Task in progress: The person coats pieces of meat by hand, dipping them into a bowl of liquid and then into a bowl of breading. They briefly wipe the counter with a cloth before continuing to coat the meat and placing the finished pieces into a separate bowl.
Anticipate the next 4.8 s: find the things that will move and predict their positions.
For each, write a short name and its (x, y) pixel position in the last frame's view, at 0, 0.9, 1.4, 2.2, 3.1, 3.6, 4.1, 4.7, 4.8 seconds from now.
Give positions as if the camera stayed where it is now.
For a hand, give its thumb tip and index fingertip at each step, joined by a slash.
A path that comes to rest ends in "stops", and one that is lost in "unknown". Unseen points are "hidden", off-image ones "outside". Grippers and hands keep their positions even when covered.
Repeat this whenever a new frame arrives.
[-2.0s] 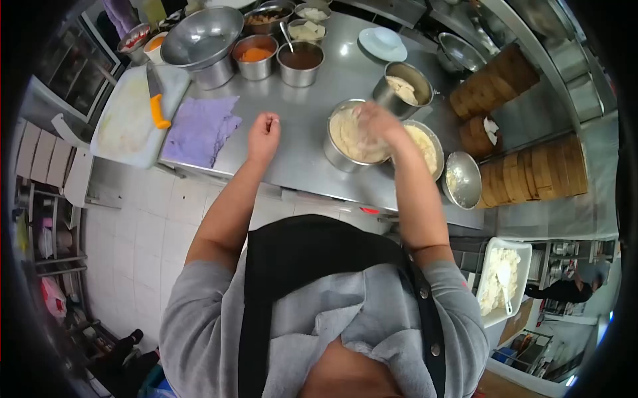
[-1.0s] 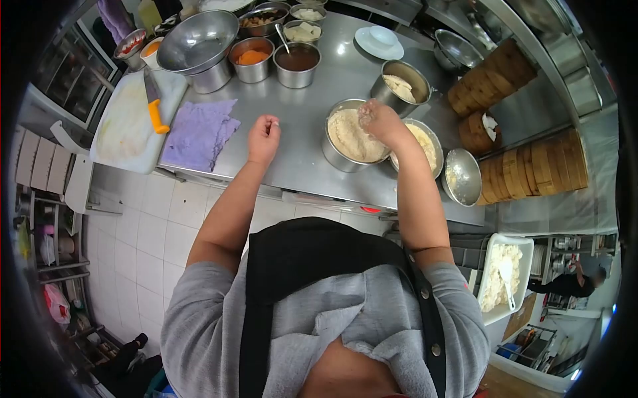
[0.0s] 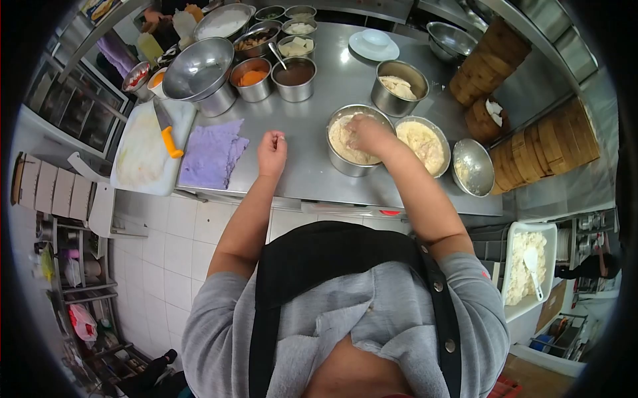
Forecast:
breaded meat slice: (351, 137) (359, 147) (360, 146) (362, 143) hidden hidden (369, 143) (364, 146) (353, 137)
right hand: (351, 144)/(347, 128) (351, 130)/(348, 127) (353, 142)/(359, 124) (355, 134)/(352, 127) (362, 131)/(358, 125) (358, 136)/(361, 119) (360, 124)/(359, 118) (356, 133)/(351, 124) (352, 133)/(345, 124)

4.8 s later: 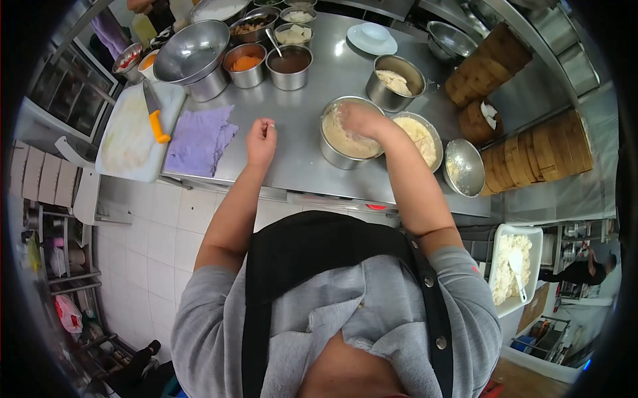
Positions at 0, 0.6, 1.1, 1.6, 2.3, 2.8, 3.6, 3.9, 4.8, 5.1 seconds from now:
breaded meat slice: (347, 129) (353, 127) (358, 124) (374, 103) (392, 80) (397, 84) stops
right hand: (346, 125)/(339, 116) (353, 131)/(359, 114) (350, 118)/(347, 112) (348, 139)/(354, 122) (398, 76)/(401, 73) (413, 73)/(417, 75) (406, 156)/(405, 141) (411, 149)/(409, 135) (418, 163)/(415, 150) (427, 158)/(426, 148)

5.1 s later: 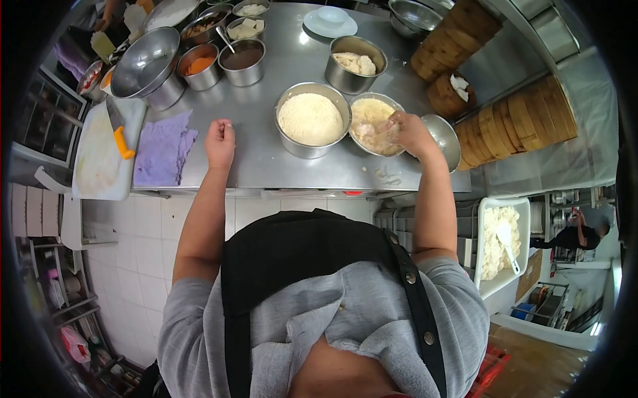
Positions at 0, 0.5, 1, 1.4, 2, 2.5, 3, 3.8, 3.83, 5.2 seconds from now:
breaded meat slice: (387, 134) (391, 109) (385, 118) (381, 128) (394, 94) (331, 84) (304, 122) (316, 120) (315, 120) (304, 123)
right hand: (394, 138)/(391, 128) (412, 97)/(413, 90) (388, 110)/(387, 100) (373, 112)/(371, 101) (408, 90)/(407, 82) (345, 86)/(336, 72) (321, 104)/(316, 100) (315, 118)/(313, 109) (313, 117)/(313, 109) (320, 121)/(302, 115)

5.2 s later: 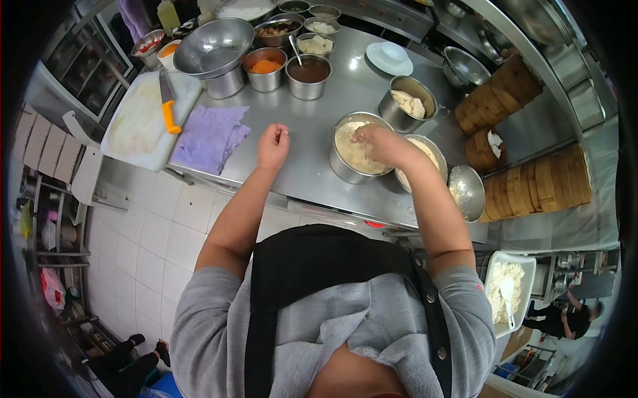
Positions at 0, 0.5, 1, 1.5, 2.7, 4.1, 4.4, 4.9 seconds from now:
breaded meat slice: (359, 149) (361, 150) (350, 147) (346, 148) (362, 144) (361, 147) (361, 142) (364, 142)
left hand: (286, 134)/(286, 132) (285, 134)/(284, 132) (285, 132)/(285, 131) (283, 132)/(283, 131) (326, 114)/(324, 97) (268, 138)/(268, 130) stops
right hand: (374, 152)/(359, 142) (365, 147)/(360, 139) (353, 152)/(346, 139) (349, 153)/(338, 140) (371, 131)/(361, 126) (362, 142)/(353, 134) (359, 132)/(353, 124) (366, 129)/(357, 121)

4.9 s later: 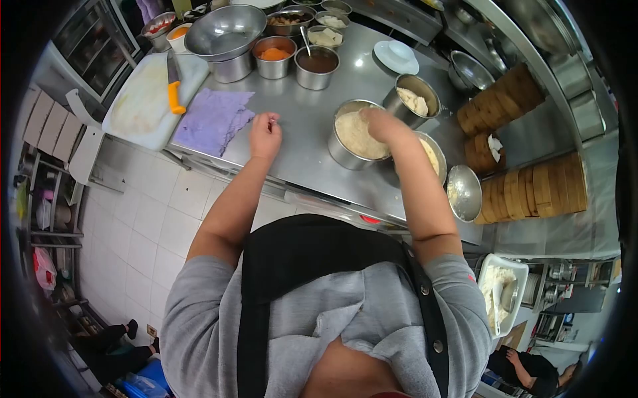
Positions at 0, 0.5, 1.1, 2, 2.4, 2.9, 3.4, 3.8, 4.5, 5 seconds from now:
breaded meat slice: (367, 134) (368, 138) (374, 122) (363, 140) (357, 139) (366, 133) (360, 138) (363, 135) (377, 115) (360, 138)
right hand: (370, 121)/(361, 113) (377, 141)/(364, 128) (386, 126)/(371, 111) (360, 130)/(352, 120) (357, 137)/(352, 126) (368, 114)/(364, 116) (370, 134)/(357, 123) (377, 142)/(362, 132) (382, 121)/(375, 104) (361, 135)/(352, 123)

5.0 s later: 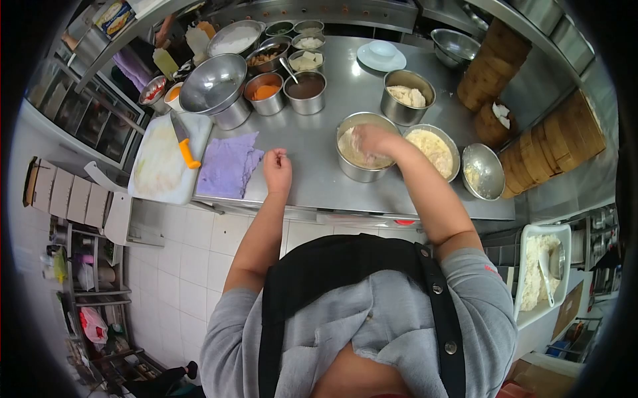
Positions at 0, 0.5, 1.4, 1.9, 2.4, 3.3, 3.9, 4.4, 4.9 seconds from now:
right hand: (362, 146)/(352, 137) (360, 136)/(357, 131) (367, 147)/(360, 128) (368, 136)/(358, 126) (356, 130)/(354, 132) (366, 137)/(366, 128) (373, 135)/(364, 126) (367, 132)/(358, 123) (357, 125)/(351, 122)

